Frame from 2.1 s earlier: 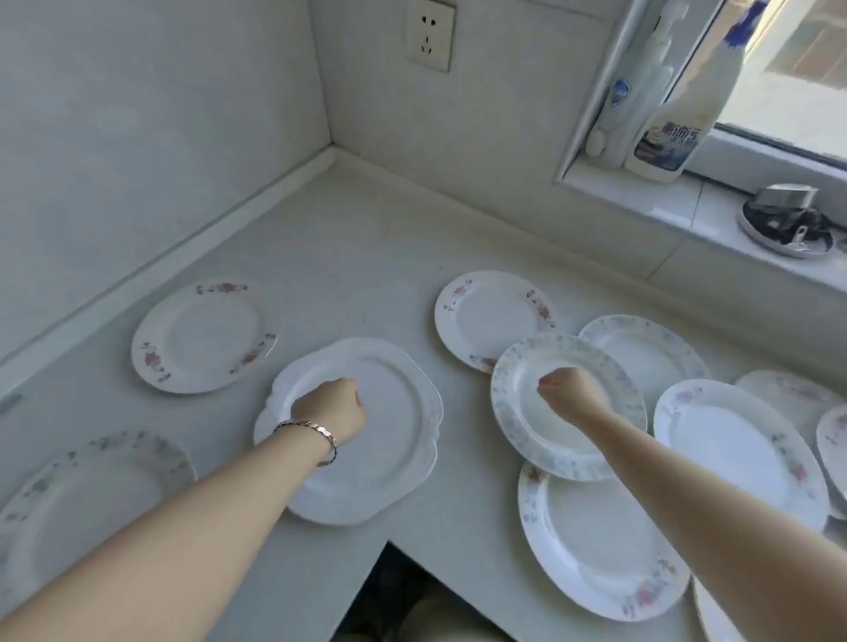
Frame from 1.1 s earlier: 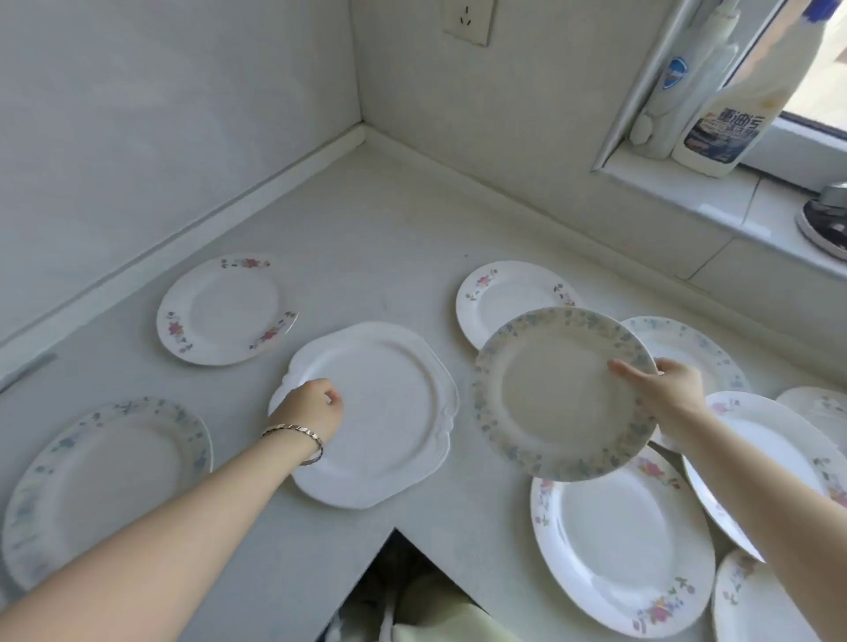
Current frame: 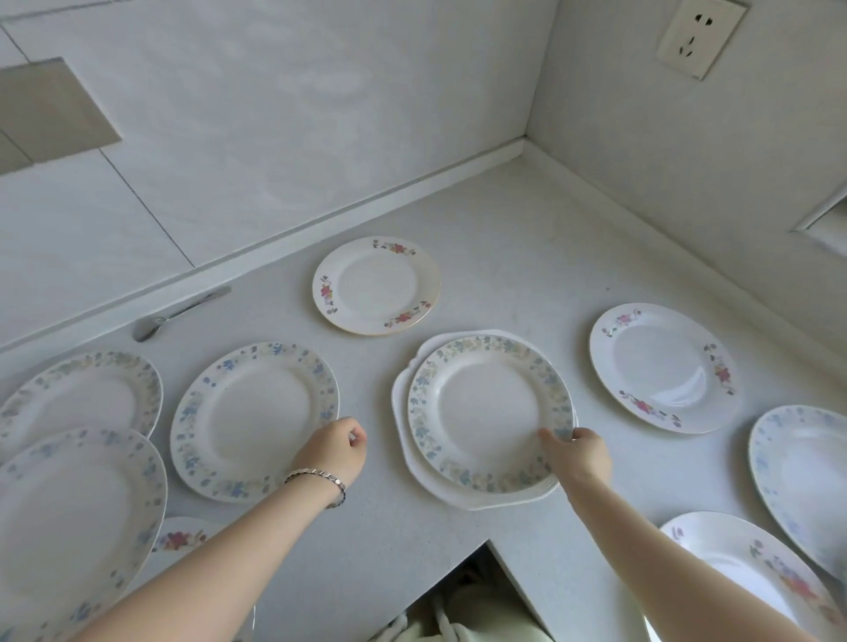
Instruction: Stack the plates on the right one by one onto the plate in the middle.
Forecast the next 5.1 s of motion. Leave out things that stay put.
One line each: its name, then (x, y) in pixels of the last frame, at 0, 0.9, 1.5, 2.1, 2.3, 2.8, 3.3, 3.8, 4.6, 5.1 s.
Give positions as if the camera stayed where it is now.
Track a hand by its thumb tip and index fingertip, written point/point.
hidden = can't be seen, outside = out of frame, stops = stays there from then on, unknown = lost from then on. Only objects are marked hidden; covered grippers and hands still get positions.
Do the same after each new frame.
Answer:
plate with blue floral rim: (254, 420) (253, 417) (467, 416) (481, 407) (476, 412) (482, 414) (482, 413) hidden hidden hidden
white plate with pink flowers: (664, 368) (664, 368) (664, 368) (664, 368) (664, 368) (664, 368) (649, 349) (497, 410) (485, 410) (485, 410)
left hand: (349, 438)/(363, 447) (252, 468)/(251, 469) (392, 433)/(395, 420) (420, 430)/(421, 419) (414, 431)/(412, 434) (428, 418)/(405, 404) (403, 394)/(400, 405) (339, 429)/(350, 437) (336, 430)/(351, 431) (354, 368)/(364, 364)
right hand: (543, 432)/(554, 439) (493, 427)/(490, 418) (598, 464)/(590, 461) (638, 487)/(625, 483) (622, 482)/(610, 479) (630, 450)/(624, 454) (653, 396)/(658, 392) (570, 434)/(561, 430) (542, 448)/(563, 428) (526, 349)/(529, 345)

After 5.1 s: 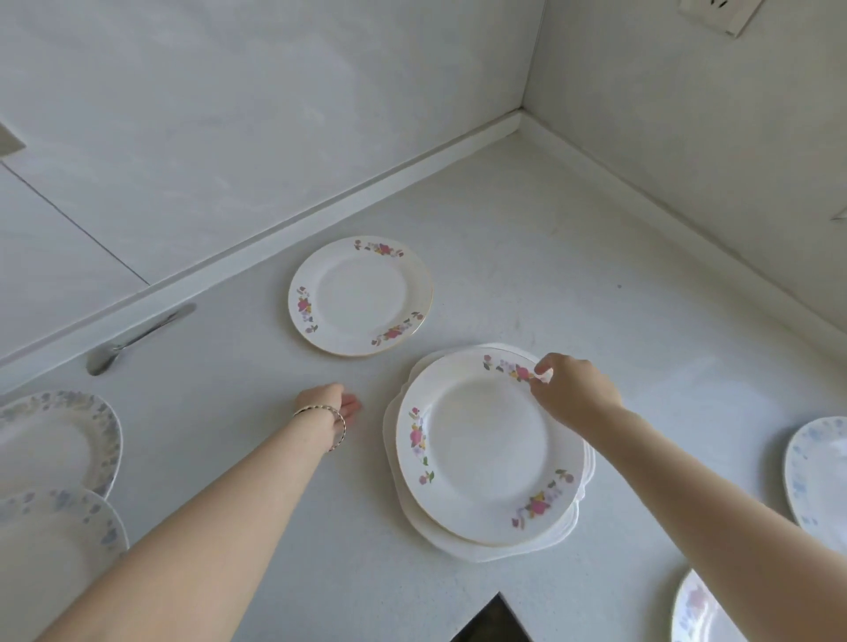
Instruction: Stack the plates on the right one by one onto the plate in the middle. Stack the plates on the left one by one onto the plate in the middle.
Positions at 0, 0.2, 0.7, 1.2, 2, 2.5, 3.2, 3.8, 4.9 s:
white plate with pink flowers: (360, 295) (360, 294) (370, 287) (492, 442) (489, 444) (482, 442) (482, 442) (482, 442) hidden
plate with blue floral rim: (46, 567) (46, 567) (46, 567) (46, 567) (46, 567) (46, 567) (90, 569) (104, 533) (483, 433)
left hand: (339, 397)/(349, 395) (347, 344)/(353, 344) (339, 333)/(340, 329) (420, 470)/(422, 475) (418, 447)/(392, 463) (253, 544)/(253, 571) outside outside (416, 450)/(409, 483)
right hand: (535, 373)/(536, 363) (543, 343)/(540, 337) (566, 354)/(556, 348) (638, 455)/(617, 443) (647, 465)/(626, 449) (424, 456)/(412, 450) (195, 574)/(196, 570) (285, 523)/(282, 515) (630, 419)/(613, 430)

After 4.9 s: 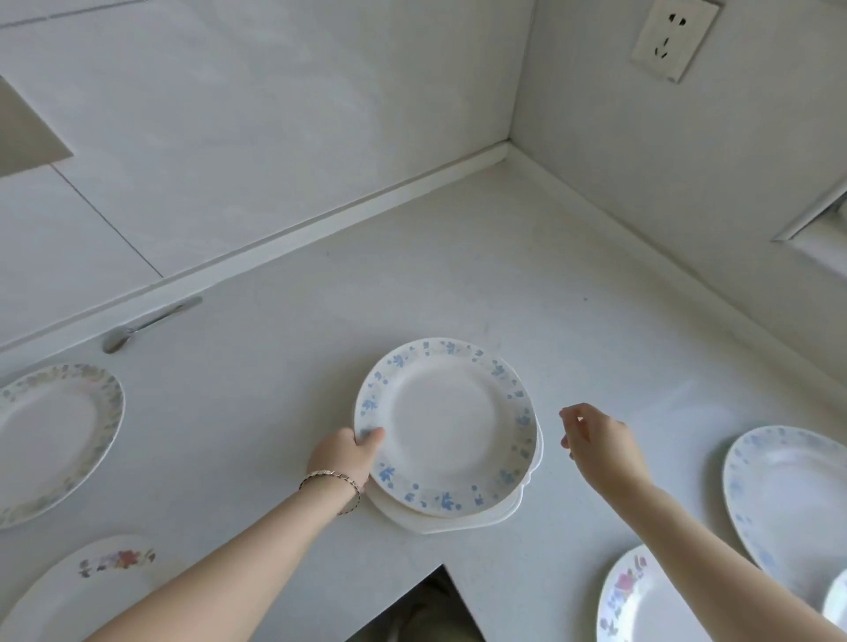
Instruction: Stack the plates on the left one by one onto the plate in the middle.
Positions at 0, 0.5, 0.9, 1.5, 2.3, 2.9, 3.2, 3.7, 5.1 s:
plate with blue floral rim: (446, 425) (450, 426) (470, 415) (470, 415) (470, 415) (470, 415) hidden hidden hidden
white plate with pink flowers: (95, 602) (95, 602) (95, 602) outside (426, 424) (469, 430) (459, 424) (465, 419) (465, 419)
plate with blue-green floral rim: (46, 443) (46, 443) (46, 443) (46, 443) (46, 443) (46, 443) (46, 443) (46, 443) (233, 438)
left hand: (375, 428)/(366, 456) (372, 431)/(355, 457) (113, 536)/(111, 553) outside (223, 484)/(235, 489) (251, 482)/(259, 493) (257, 480)/(264, 492) (175, 526)/(180, 540) (56, 548)/(64, 556)
right hand: (567, 409)/(555, 420) (529, 410)/(519, 417) (277, 482)/(280, 485) (131, 558)/(143, 564) (493, 408)/(490, 399) (519, 424)/(530, 437) (506, 418)/(537, 412) (326, 443)/(321, 462) (268, 431)/(254, 431)

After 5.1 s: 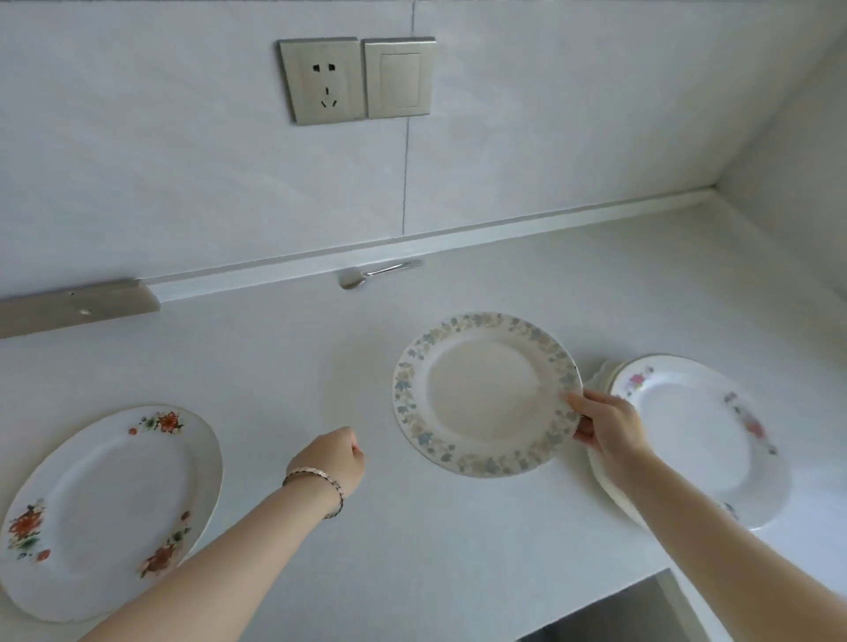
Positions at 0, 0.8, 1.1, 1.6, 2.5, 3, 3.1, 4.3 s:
plate with blue-green floral rim: (487, 394) (700, 444) (673, 441) (660, 417) (660, 417) (660, 417) (660, 417) hidden
white plate with orange flowers: (110, 511) hidden hidden hidden (154, 498) (165, 485) (182, 471) (671, 433)
left hand: (345, 445)/(352, 454) (539, 420)/(557, 432) (541, 420)/(554, 433) (519, 427)/(527, 438) (51, 528)/outside outside/(29, 524) (7, 475)/(51, 495) (635, 380)/(616, 408)
right hand: (564, 397)/(553, 393) (817, 486)/(797, 486) (777, 471)/(781, 474) (712, 439)/(698, 417) (283, 484)/(278, 491) (315, 474)/(308, 482) (338, 470)/(327, 478) outside

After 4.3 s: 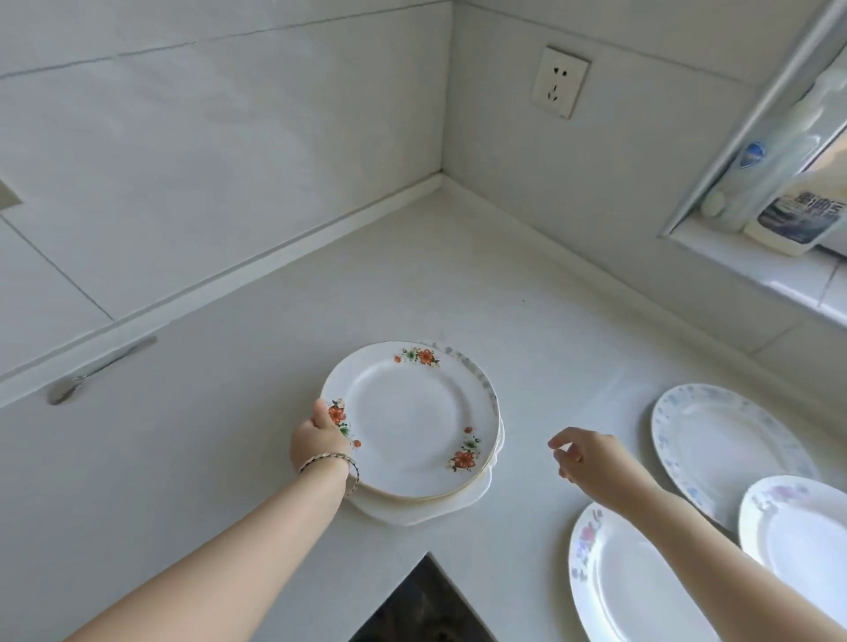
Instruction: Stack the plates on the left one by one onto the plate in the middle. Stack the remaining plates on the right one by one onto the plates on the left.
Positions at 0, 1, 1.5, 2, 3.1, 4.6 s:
white plate with pink flowers: (801, 543) (801, 543) (801, 543) outside (509, 408) (371, 401)
white plate with pink flowers: (651, 582) (651, 582) (651, 582) (651, 582) (651, 582) (657, 603)
left hand: (313, 400)/(327, 426) (359, 418)/(345, 383) (567, 463)/(567, 466) (674, 508)/(665, 515) (374, 390)/(382, 400) (536, 461)/(542, 470)
right hand: (561, 448)/(546, 447) (542, 478)/(533, 474) (716, 590)/(700, 585) outside (593, 437)/(597, 441) (708, 592)/(745, 585)

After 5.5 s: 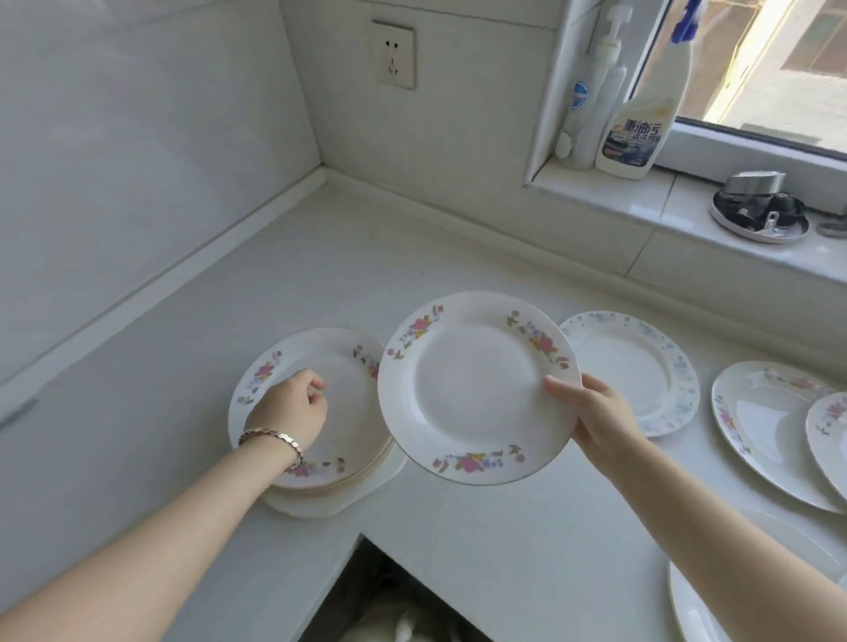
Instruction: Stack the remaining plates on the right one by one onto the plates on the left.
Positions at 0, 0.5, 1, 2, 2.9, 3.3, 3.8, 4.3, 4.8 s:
white plate with pink flowers: (479, 387) (351, 405) (329, 408) (314, 405) (314, 405) (314, 405) (314, 405) hidden hidden
plate with blue floral rim: (629, 372) (629, 372) (629, 372) (629, 372) (635, 364) (594, 342) (326, 381) (295, 404) (305, 403)
left hand: (309, 389)/(321, 381) (216, 415)/(230, 406) (217, 402)/(233, 395) (302, 383)/(316, 377) (578, 381)/(586, 382) (521, 361)/(526, 362) (260, 411)/(261, 415) (237, 440)/(235, 457) (271, 435)/(214, 427)
right hand: (544, 383)/(541, 374) (403, 389)/(409, 389) (379, 385)/(407, 380) (395, 380)/(402, 380) (727, 456)/(710, 455) (672, 453)/(656, 452) (495, 416)/(486, 420) (461, 426)/(457, 438) (454, 445)/(451, 456)

